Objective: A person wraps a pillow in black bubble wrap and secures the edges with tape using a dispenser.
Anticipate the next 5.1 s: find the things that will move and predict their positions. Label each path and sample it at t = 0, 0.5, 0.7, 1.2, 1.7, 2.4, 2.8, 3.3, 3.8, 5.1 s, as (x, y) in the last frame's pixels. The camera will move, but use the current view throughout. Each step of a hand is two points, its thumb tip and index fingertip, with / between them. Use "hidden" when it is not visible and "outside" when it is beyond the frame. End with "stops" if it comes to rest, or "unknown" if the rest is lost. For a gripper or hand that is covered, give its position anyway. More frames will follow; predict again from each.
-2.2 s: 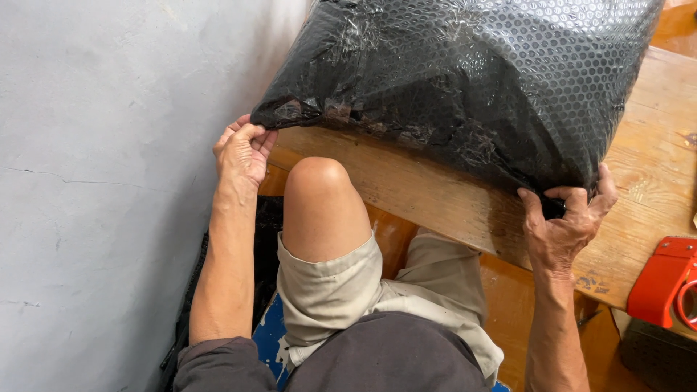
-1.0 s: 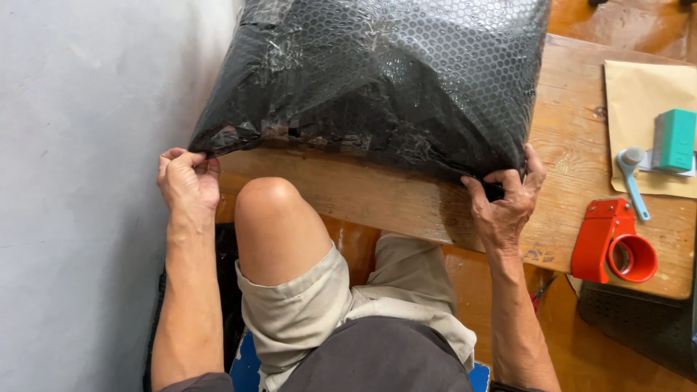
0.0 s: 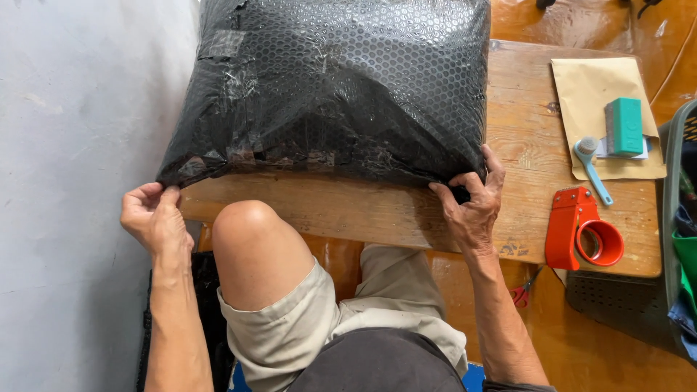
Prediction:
pillow wrapped in black bubble wrap: (335, 74) (343, 80) (347, 80) (357, 85) (364, 86) (358, 86) (356, 87) (357, 86) (350, 84) (347, 81)
left hand: (173, 189)/(158, 189) (409, 167)/(412, 170) (424, 168)/(418, 175) (432, 170)/(425, 177) (457, 201)/(443, 211) (462, 215)/(452, 217) (457, 203)/(448, 206) (454, 207)/(450, 210) (451, 210)/(449, 210) (459, 199)/(458, 201)
right hand: (434, 183)/(451, 187) (436, 183)/(450, 186) (433, 200)/(459, 186) (448, 219)/(472, 211) (452, 228)/(471, 218) (444, 218)/(459, 196) (454, 216)/(466, 199) (460, 207)/(465, 203) (462, 208)/(461, 190) (464, 205)/(467, 201)

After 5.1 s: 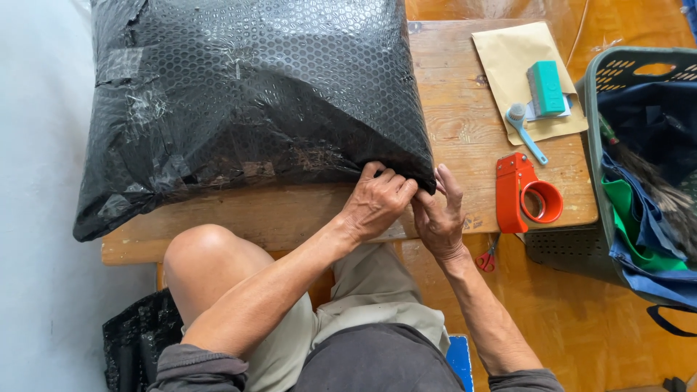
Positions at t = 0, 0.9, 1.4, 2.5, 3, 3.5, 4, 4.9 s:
pillow wrapped in black bubble wrap: (255, 89) (262, 92) (265, 91) (258, 118) stops
red tape dispenser: (523, 194) (523, 194) (523, 194) (459, 268) (392, 279) (382, 281) (378, 281) (375, 292)
left hand: (408, 186)/(406, 188) (378, 167)/(382, 168) (378, 166)/(378, 154) (366, 207)/(376, 198) (357, 233)/(366, 234) (369, 244)/(361, 238) (361, 238)/(356, 233) (343, 231)/(336, 222)
right hand: (413, 191)/(415, 187) (414, 194)/(427, 189) (422, 184)/(436, 189) (456, 283)/(454, 276) (397, 293)/(391, 288) (374, 313)/(390, 299) (370, 316)/(385, 300) (370, 323)/(387, 313)

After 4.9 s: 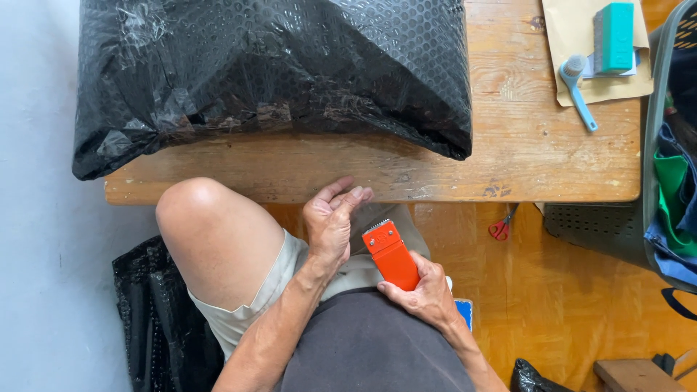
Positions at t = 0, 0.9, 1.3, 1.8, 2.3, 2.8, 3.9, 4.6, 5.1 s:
pillow wrapped in black bubble wrap: (274, 48) (274, 48) (274, 48) (274, 48) (274, 48) (274, 48) (274, 48) (270, 15) (264, 21)
red tape dispenser: (391, 256) (393, 256) (392, 261) (395, 251) (422, 258) (556, 171) (558, 166) stops
strip of clear tape: hidden hidden hidden hidden hidden hidden (420, 223) (428, 176) (398, 158)
left hand: (361, 189)/(353, 179) (367, 194)/(357, 181) (362, 191)/(353, 181) (379, 204)/(368, 186) (417, 268)/(434, 254) (350, 189)/(384, 162) (418, 257)/(396, 193) (382, 109)/(376, 118) (380, 108)/(375, 124)
right hand: (381, 285)/(398, 277) (382, 282)/(396, 277) (384, 290)/(398, 282) (383, 279)/(395, 273) (399, 282)/(408, 273) (524, 189)/(565, 192) (432, 242)/(439, 241) (438, 179)/(452, 178) (403, 162)/(414, 167)

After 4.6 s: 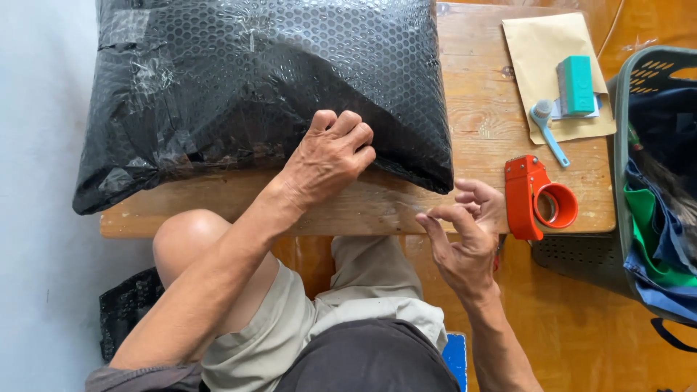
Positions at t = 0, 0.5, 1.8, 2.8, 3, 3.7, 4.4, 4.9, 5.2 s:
pillow wrapped in black bubble wrap: (268, 70) (263, 74) (254, 72) (265, 66) (265, 65) (266, 63) stops
strip of clear tape: (412, 208) (383, 192) (371, 160) (382, 160) (382, 163) (380, 156) (386, 150) (383, 146) (383, 141)
left hand: (369, 147)/(363, 156) (367, 147)/(363, 161) (366, 167)/(370, 146) (372, 157)/(369, 149) (371, 156)/(369, 150) (371, 152)/(368, 150) (373, 143)/(371, 133) stops
right hand: (420, 211)/(433, 210) (388, 195)/(398, 200) (373, 158)/(383, 165) (383, 161)/(395, 155) (384, 162)/(396, 145) (384, 157)/(396, 159) (373, 153)/(423, 141) (382, 148)/(403, 148) (387, 142)/(401, 148)

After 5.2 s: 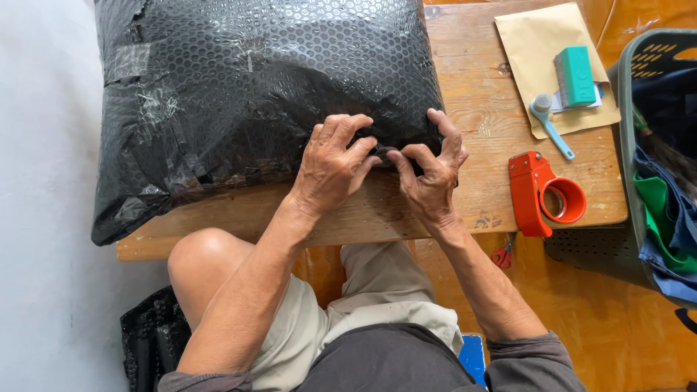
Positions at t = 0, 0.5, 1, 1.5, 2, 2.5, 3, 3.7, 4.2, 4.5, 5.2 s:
left hand: (377, 154)/(371, 145) (378, 137)/(368, 138) (381, 129)/(345, 71) (377, 130)/(345, 74) (376, 130)/(344, 75) (380, 128)/(343, 77) (378, 131)/(344, 78) (369, 149)/(343, 81) (374, 145)/(343, 78) (370, 144)/(341, 77) (427, 180)/(427, 184)
right hand: (388, 150)/(403, 156) (386, 141)/(431, 137) (406, 133)/(422, 108) (394, 144)/(425, 105) (372, 141)/(424, 105) (370, 150)/(422, 106) (380, 150)/(419, 108) (373, 136)/(418, 107) (405, 147)/(418, 108) (439, 155)/(445, 125) (433, 197)/(452, 190)

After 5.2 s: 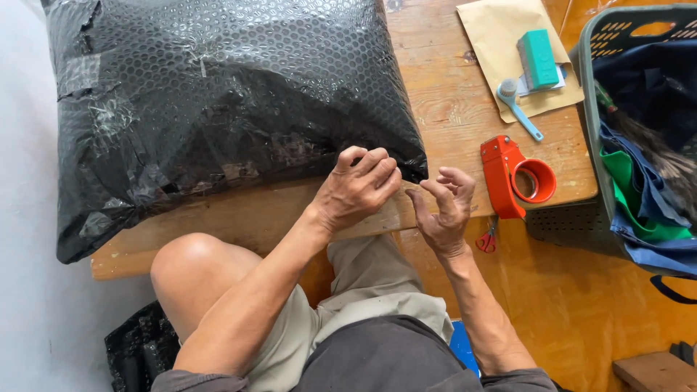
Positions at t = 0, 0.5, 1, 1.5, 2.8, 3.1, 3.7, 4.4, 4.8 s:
pillow wrapped in black bubble wrap: (229, 87) (231, 86) (227, 87) (227, 87) (234, 108) stops
red tape dispenser: (512, 177) (512, 177) (512, 177) (512, 177) (448, 261) (405, 276) (380, 280) (378, 284) (381, 288)
left hand: (394, 173)/(396, 176) (391, 165)/(388, 173) (392, 165)/(390, 173) (393, 167)/(393, 173) (373, 200)/(390, 203) (339, 226)/(365, 223) (357, 236)/(347, 223) (348, 234)/(338, 220) (344, 229)/(333, 215)
right hand: (405, 189)/(422, 180) (404, 180)/(414, 172) (404, 170)/(408, 167) (407, 170)/(409, 170) (448, 274)/(448, 260) (409, 293)/(408, 281) (379, 293)/(385, 291) (374, 301)/(398, 305) (379, 304)/(397, 307)

